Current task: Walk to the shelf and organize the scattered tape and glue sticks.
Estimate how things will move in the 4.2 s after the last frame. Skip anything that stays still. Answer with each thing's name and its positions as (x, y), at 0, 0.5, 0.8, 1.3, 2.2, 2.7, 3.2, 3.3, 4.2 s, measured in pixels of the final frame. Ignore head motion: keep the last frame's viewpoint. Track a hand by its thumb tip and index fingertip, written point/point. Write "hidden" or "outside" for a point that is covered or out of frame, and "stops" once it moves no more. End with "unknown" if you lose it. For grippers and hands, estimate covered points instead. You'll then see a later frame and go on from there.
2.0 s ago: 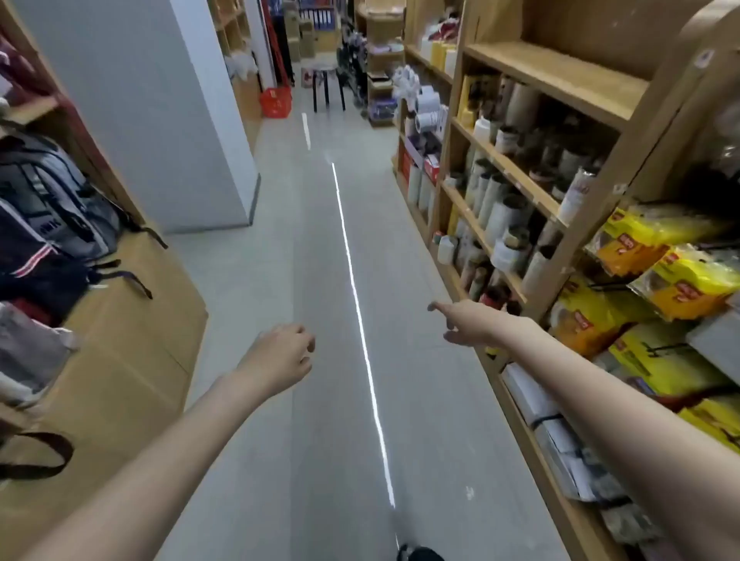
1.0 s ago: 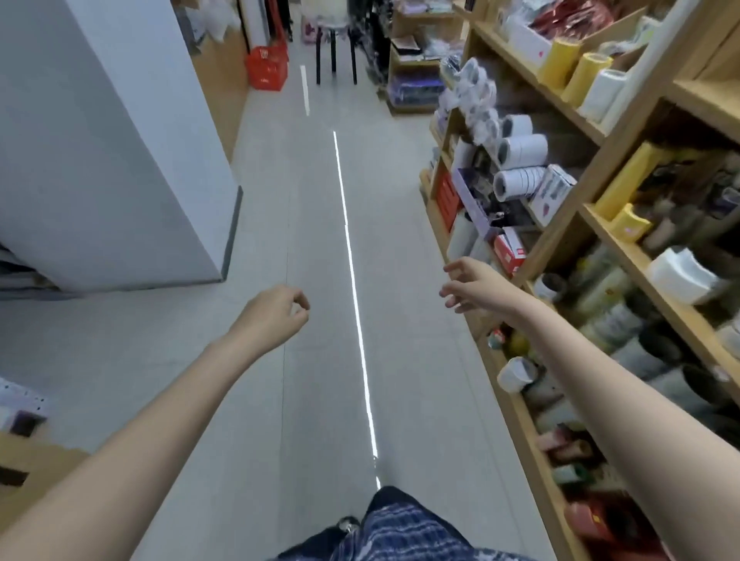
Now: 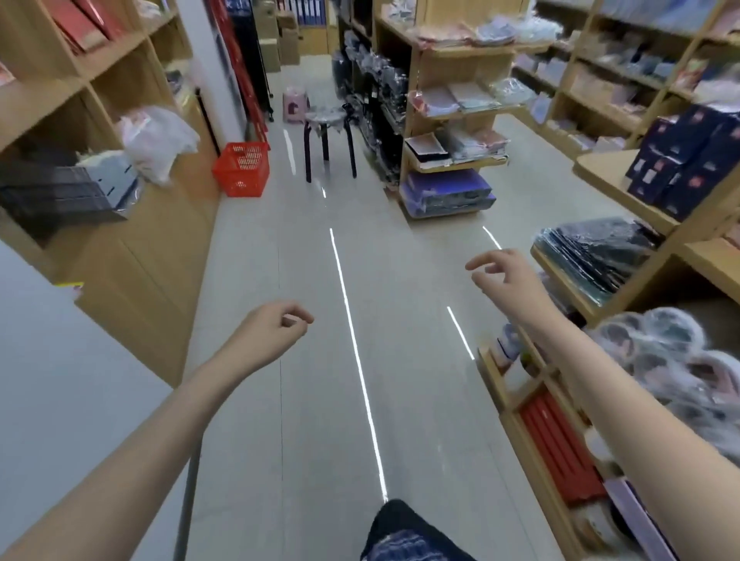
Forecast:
left hand: (301, 319)/(316, 322) (292, 132)/(300, 132) (294, 80)/(300, 82) (316, 41)/(319, 44) (357, 10)/(360, 12) (363, 0)/(365, 2) (382, 4)/(386, 2) (384, 4)/(387, 2) (384, 9)/(391, 2)
right hand: (475, 275)/(463, 271) (373, 115)/(368, 115) (360, 74)/(356, 76) (374, 38)/(372, 40) (400, 6)/(405, 4) (399, 6)/(402, 6) (403, 2)/outside (401, 3)/outside outside

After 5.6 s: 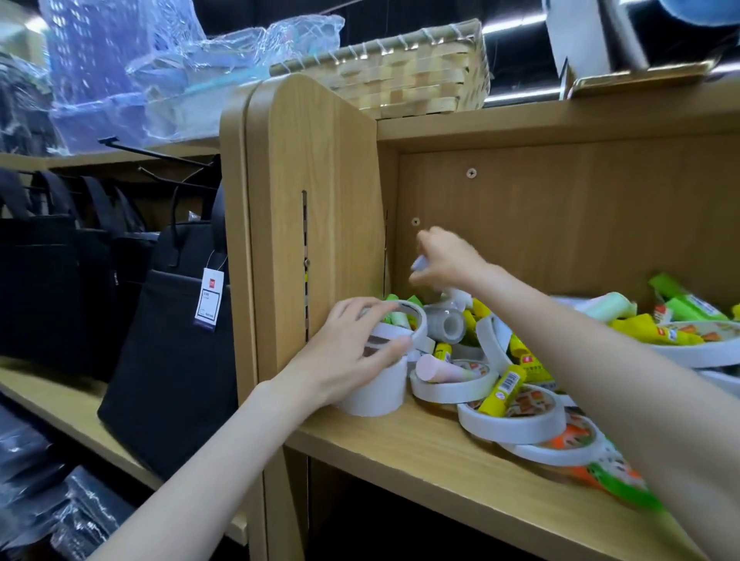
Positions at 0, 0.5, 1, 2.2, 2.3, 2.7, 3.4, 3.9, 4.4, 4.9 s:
pale blue glue stick: (420, 264) hidden hidden outside outside outside outside hidden hidden hidden
left hand: (414, 337)/(406, 300) (375, 321)/(389, 295) (397, 328)/(389, 314) outside outside outside outside outside outside/(738, 310) outside
right hand: (411, 280)/(421, 257) (400, 319)/(384, 316) (406, 314)/(388, 323) outside outside outside outside outside outside outside

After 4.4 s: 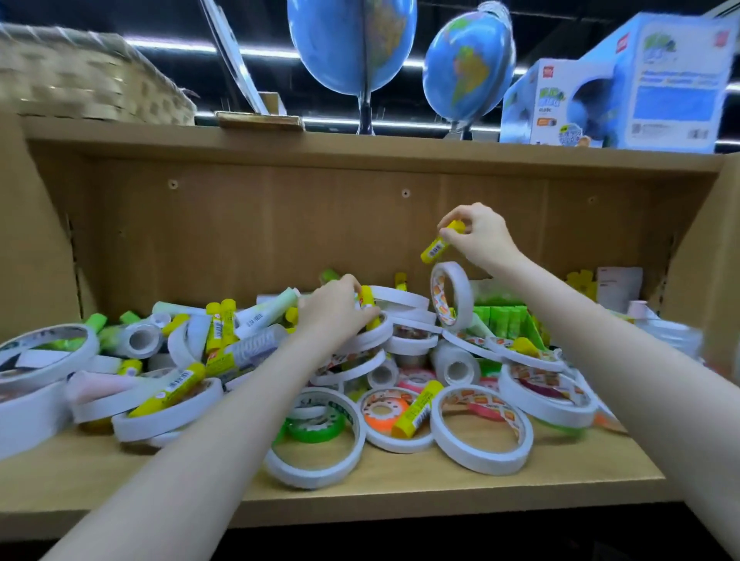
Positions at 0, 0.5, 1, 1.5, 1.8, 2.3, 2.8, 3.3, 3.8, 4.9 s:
yellow glue stick: (443, 242) (437, 243) (536, 285) (520, 331) (529, 304) (568, 312) hidden hidden hidden hidden
yellow glue stick: (368, 303) (375, 288) (426, 349) (430, 376) (436, 313) (508, 264) (543, 288) (575, 312) hidden hidden
yellow glue stick: (419, 408) (419, 408) (419, 408) (409, 416) (408, 353) hidden hidden hidden hidden hidden
yellow glue stick: (526, 347) (526, 347) (526, 347) (545, 323) (557, 308) hidden hidden hidden hidden hidden
pale green glue stick: (268, 312) (268, 312) (268, 312) (268, 312) (268, 312) (268, 312) (268, 312) (268, 312) (268, 312) (279, 299)
thin white tape roll: (451, 296) (449, 296) (435, 301) stops
left hand: (379, 302)/(356, 290) (373, 292)/(368, 282) (433, 364)/(420, 349) (441, 399)/(418, 361) (426, 335)/(413, 336) (514, 280)/(506, 279) (546, 305)/(536, 293) (539, 324)/(538, 315) (441, 270)/(448, 268) (291, 313)/(295, 291)
right hand: (442, 229)/(438, 226) (448, 232)/(447, 233) (525, 301)/(519, 289) (517, 347)/(507, 328) (529, 292)/(528, 281) (565, 292)/(575, 294) (557, 274)/(542, 280) (612, 306)/(603, 300) (506, 268)/(491, 272) (327, 300)/(313, 289)

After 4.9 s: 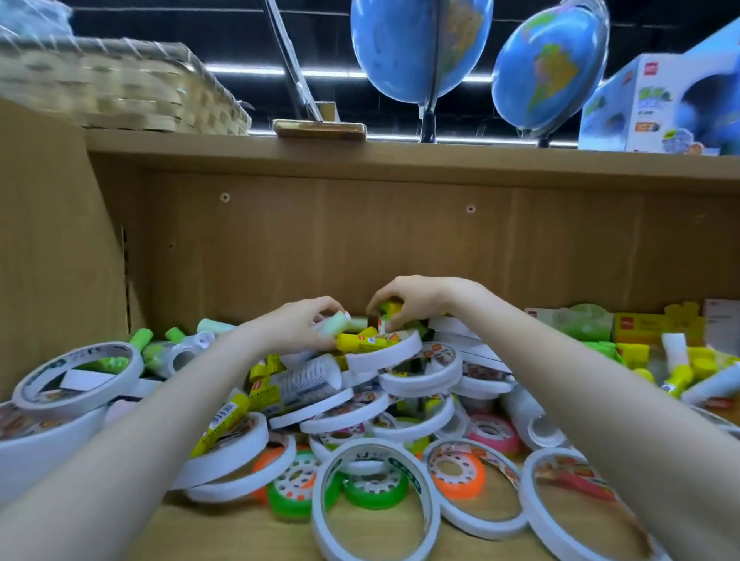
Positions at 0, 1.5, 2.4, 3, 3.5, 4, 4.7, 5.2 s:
pale green glue stick: (332, 325) (441, 251) (590, 285) (633, 311) (625, 304) (661, 318) hidden hidden
pale pink glue stick: hidden (464, 248) (613, 285) (659, 311) (701, 304) (722, 326) outside hidden
yellow glue stick: (364, 342) (482, 262) (635, 297) (698, 321) (719, 322) hidden hidden hidden
bunch of green and yellow glue sticks: (391, 312) (627, 264) (691, 354) (673, 366) stops
left hand: (343, 340)/(347, 315) (462, 272)/(458, 243) (589, 298)/(601, 274) (661, 335)/(646, 303) (659, 310)/(628, 306) (659, 333)/(667, 312) (607, 326)/(620, 325) (435, 315)/(446, 314)
right hand: (382, 326)/(366, 313) (598, 251)/(594, 221) (698, 311)/(713, 309) (709, 311)/(676, 297) (726, 302)/(720, 293) outside outside (526, 303)/(512, 304)

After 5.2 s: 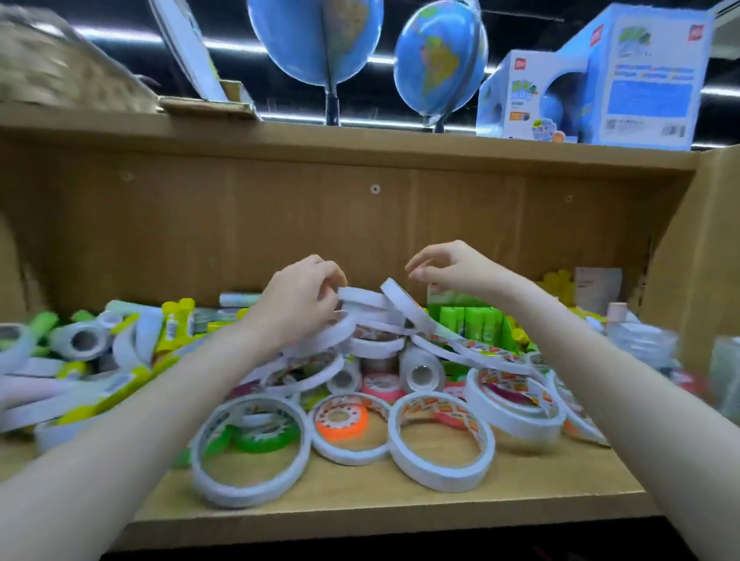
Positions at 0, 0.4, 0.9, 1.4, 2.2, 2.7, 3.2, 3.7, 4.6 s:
bunch of yellow and white glue sticks: hidden hidden (253, 250) (245, 301) (234, 314) (328, 206) (544, 264) (541, 290) (538, 312)
yellow glue stick: (185, 320) (185, 320) (185, 320) (210, 308) (190, 307) (243, 240) (480, 279) (491, 340) (491, 340)
left hand: (329, 284)/(343, 283) (171, 357)/(176, 331) (184, 303)/(177, 295) (210, 317)/(202, 298) (184, 310)/(196, 317) (239, 255)/(250, 255) (461, 281)/(481, 285) (486, 312)/(490, 314) (459, 284)/(470, 289)
right hand: (417, 272)/(407, 274) (242, 310)/(222, 293) (257, 261)/(253, 245) (261, 309)/(258, 293) (243, 339)/(225, 317) (318, 204)/(329, 204) (520, 281)/(537, 275) (535, 286)/(550, 268) (574, 266)/(561, 264)

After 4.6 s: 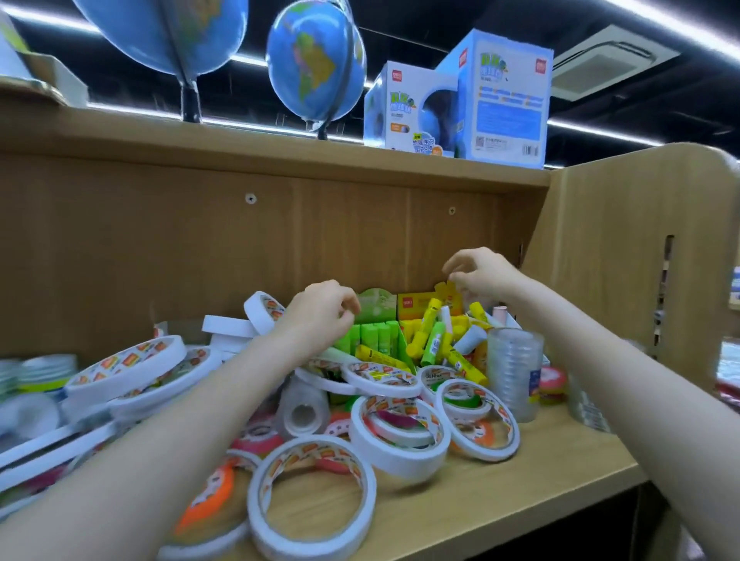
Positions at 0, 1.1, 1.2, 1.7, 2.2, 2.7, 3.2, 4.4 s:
left hand: (346, 303)/(358, 306) outside outside outside outside outside outside outside
right hand: (456, 277)/(445, 276) outside outside outside outside outside outside outside

